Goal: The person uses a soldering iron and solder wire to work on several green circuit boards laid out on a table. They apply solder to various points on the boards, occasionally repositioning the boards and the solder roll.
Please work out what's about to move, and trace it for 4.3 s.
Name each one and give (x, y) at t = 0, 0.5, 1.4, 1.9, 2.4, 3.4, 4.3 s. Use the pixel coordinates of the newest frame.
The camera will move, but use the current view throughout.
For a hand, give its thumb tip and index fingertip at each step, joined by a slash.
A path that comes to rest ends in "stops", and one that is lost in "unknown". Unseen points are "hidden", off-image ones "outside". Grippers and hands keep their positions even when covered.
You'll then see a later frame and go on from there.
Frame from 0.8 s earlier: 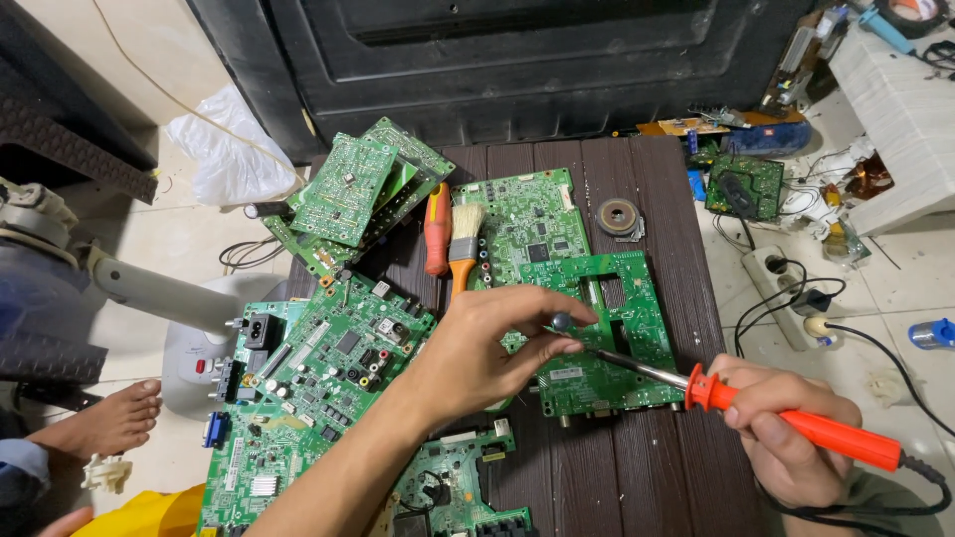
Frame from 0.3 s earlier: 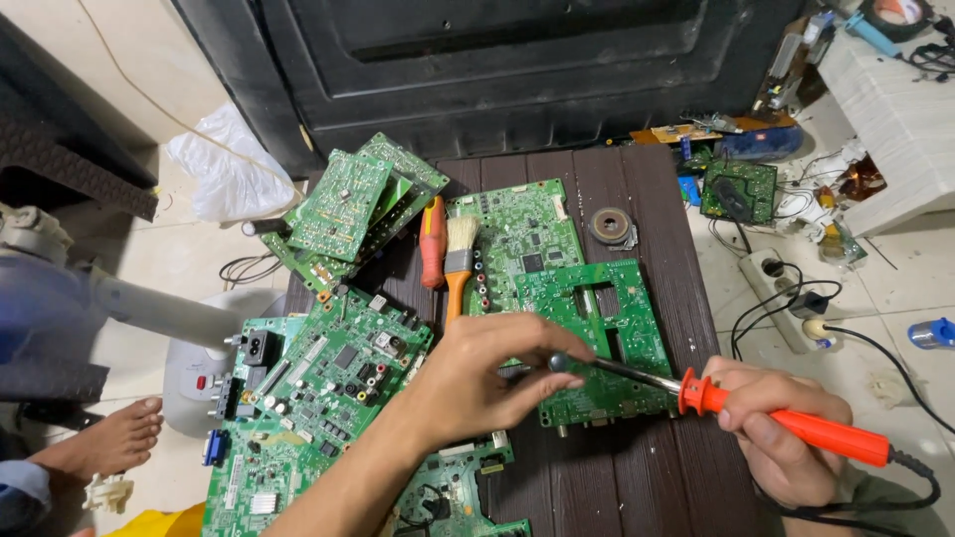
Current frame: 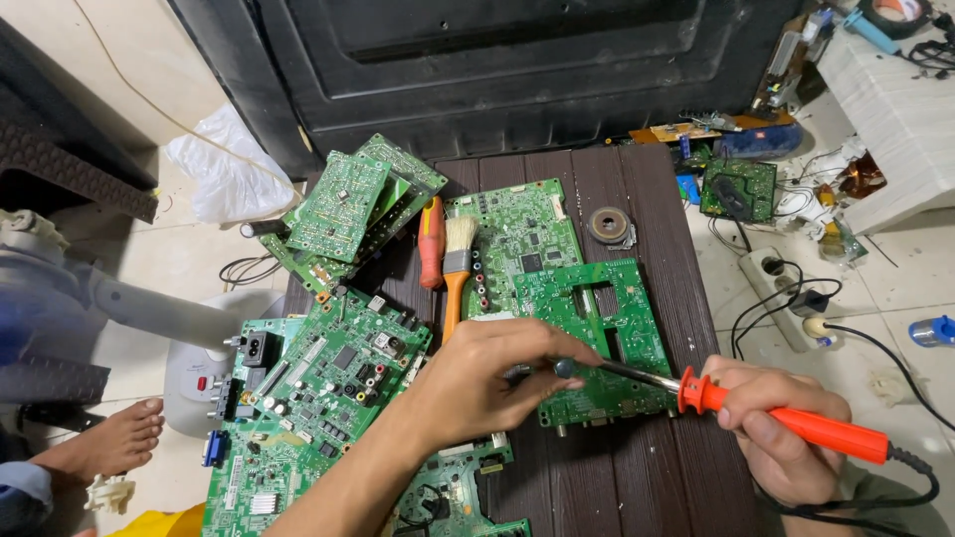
orange-handled soldering iron: (746, 407) (746, 410) (753, 399) (742, 382) stops
left hand: (578, 380)/(591, 364) (579, 379)/(597, 353) (566, 378)/(591, 360) (527, 371)/(585, 371) stops
right hand: (759, 427)/(725, 428) (757, 426)/(723, 429) (774, 419)/(736, 422) (769, 398)/(736, 409) (772, 396)/(740, 406) (761, 401)/(729, 409) (768, 399)/(738, 411)

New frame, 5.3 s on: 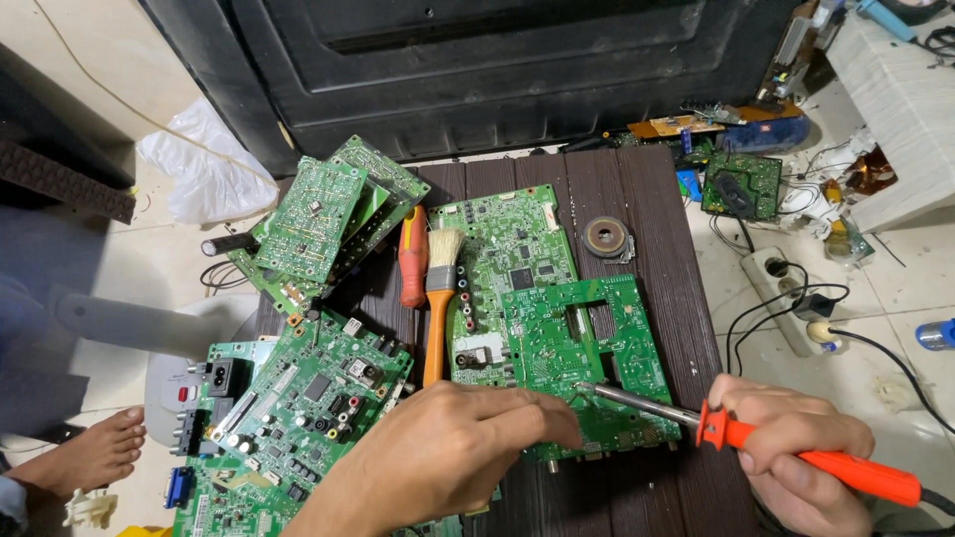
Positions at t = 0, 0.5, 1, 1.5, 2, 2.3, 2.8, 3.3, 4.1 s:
orange-handled soldering iron: (754, 439) (751, 443) (757, 455) (747, 436) (759, 434) (750, 435) (752, 428) (755, 428) (750, 386)
right hand: (785, 473)/(749, 476) (778, 475)/(744, 482) (777, 484)/(766, 456) (770, 473)/(748, 456) (783, 469)/(761, 459) (772, 470)/(753, 460) (775, 464)/(754, 453) (779, 464)/(755, 452) (754, 421)/(754, 413)

